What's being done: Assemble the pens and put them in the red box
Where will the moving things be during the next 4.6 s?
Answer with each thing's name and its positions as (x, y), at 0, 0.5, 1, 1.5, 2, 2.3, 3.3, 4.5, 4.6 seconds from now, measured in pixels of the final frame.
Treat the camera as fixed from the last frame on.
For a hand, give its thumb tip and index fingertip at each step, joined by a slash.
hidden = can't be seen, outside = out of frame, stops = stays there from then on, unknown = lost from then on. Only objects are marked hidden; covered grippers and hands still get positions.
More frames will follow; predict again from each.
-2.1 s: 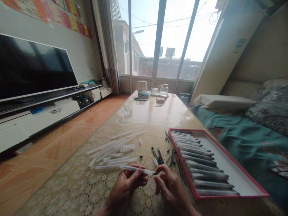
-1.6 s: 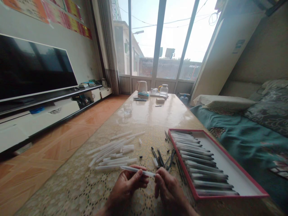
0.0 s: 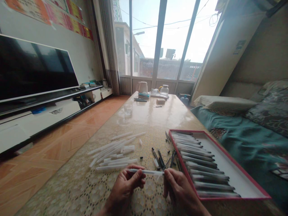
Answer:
translucent white pen: (147, 172) (156, 167) (165, 160) (163, 164) (156, 178) (155, 179) (155, 188) (178, 132) (178, 132)
small translucent pen cap: (140, 142) (140, 142) (143, 141) (138, 153) (140, 171) (141, 174) (144, 186) hidden hidden
left hand: (143, 171)/(144, 171) (147, 175)/(145, 166) (145, 144)/(148, 147) (142, 150)/(141, 147) (139, 170)/(137, 170) (143, 172)/(140, 173) (148, 188)/(143, 201) (131, 162)/(132, 163) (131, 162)/(132, 163)
right hand: (165, 169)/(167, 187) (163, 175)/(159, 176) (168, 168)/(166, 172) (167, 173)/(164, 172) (166, 187)/(166, 189) (163, 188)/(163, 191) (159, 189)/(163, 198) (182, 132)/(183, 129) (180, 131)/(181, 129)

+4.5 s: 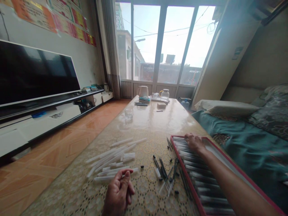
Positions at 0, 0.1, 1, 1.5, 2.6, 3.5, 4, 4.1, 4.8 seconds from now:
translucent white pen barrel: (137, 142) (137, 142) (139, 143) (152, 191) (131, 181) (132, 182) (131, 182) (130, 181) (135, 184)
thin black ink refill: hidden hidden hidden hidden (177, 177) (159, 187) hidden hidden hidden
left hand: (132, 172)/(132, 173) (131, 172)/(132, 173) (126, 171)/(127, 172) (149, 195)/(150, 182) (135, 181)/(133, 179) (136, 183)/(135, 181) (134, 181)/(133, 178) (135, 182)/(132, 177) (141, 181)/(139, 181)
right hand: (184, 138)/(185, 135) (182, 138)/(184, 135) (146, 141)/(147, 137) (166, 184)/(166, 186) (179, 179)/(178, 178) (172, 190)/(169, 191) (167, 184)/(157, 181) (167, 185)/(157, 182) (158, 190)/(158, 189)

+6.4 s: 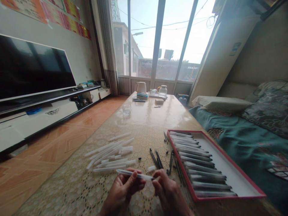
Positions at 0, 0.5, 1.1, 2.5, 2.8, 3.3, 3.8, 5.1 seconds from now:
right hand: (155, 181)/(152, 182) (156, 181)/(155, 189) (152, 182)/(154, 187) (155, 179)/(156, 193) (155, 178)/(156, 194) (153, 179)/(154, 186) (157, 178)/(154, 189) (155, 182)/(154, 187)

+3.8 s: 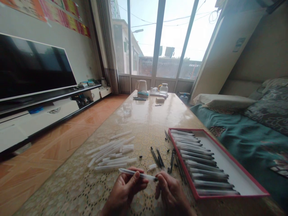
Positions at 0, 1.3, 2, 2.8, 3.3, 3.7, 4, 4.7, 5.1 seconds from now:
translucent white pen barrel: (137, 174) (137, 173) (138, 174) (140, 177) (163, 160) (171, 153) (168, 158) (150, 176) (149, 176)
small translucent pen cap: (153, 167) (153, 167) (153, 167) (153, 167) (153, 167) (155, 167) (151, 164) (136, 168) (137, 170)
left hand: (142, 172)/(141, 172) (142, 172)/(142, 172) (142, 173)/(143, 173) (146, 177)/(147, 177) (152, 193)/(154, 182) (152, 175)/(159, 172) (152, 166)/(154, 166) (136, 165)/(134, 165) (138, 168)/(136, 169)
right hand: (158, 177)/(155, 187) (156, 181)/(155, 185) (157, 180)/(156, 188) (159, 176)/(157, 184) (168, 170)/(165, 174) (172, 165)/(169, 165) (172, 166)/(169, 169) (159, 184)/(159, 189) (159, 184)/(159, 188)

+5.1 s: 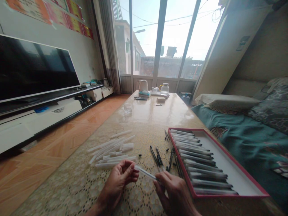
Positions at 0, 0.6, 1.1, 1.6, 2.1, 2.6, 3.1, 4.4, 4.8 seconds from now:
translucent white pen barrel: (147, 173) (148, 178) (153, 183) (182, 134) (179, 132) stops
translucent white pen barrel: hidden hidden hidden hidden (122, 140) (122, 140) (122, 140) (128, 164) (122, 161)
small translucent pen cap: (136, 167) (140, 176) (145, 182) hidden hidden hidden hidden hidden hidden
left hand: (136, 165)/(134, 167) (142, 176)/(142, 176) (146, 183)/(146, 183) (139, 167)/(138, 161) (135, 163)/(134, 161) (115, 156)/(114, 154) (114, 156)/(113, 154) (136, 164)/(134, 165) (130, 161)/(129, 162)
right hand: (156, 182)/(157, 186) (157, 182)/(158, 186) (158, 185)/(159, 194) (190, 140)/(187, 138) (186, 133)/(184, 133) (155, 143)/(153, 144) (131, 139)/(130, 136) (161, 167)/(160, 170) (164, 167)/(162, 171)

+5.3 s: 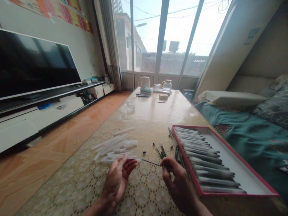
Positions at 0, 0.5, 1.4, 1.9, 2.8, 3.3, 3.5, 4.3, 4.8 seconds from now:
translucent white pen barrel: (122, 157) (139, 165) (133, 161) (133, 162) (136, 163) stops
left hand: (128, 157)/(128, 157) (142, 165)/(141, 162) (137, 162)/(136, 160) (139, 163)/(137, 160) (141, 164)/(141, 163) (144, 166)/(144, 164) stops
right hand: (164, 167)/(161, 169) (160, 171)/(158, 173) (169, 162)/(165, 160) (167, 161)/(165, 162) (154, 169)/(155, 171) (155, 167)/(156, 174) (158, 165)/(156, 177) (156, 167)/(156, 177) (156, 168)/(155, 177)

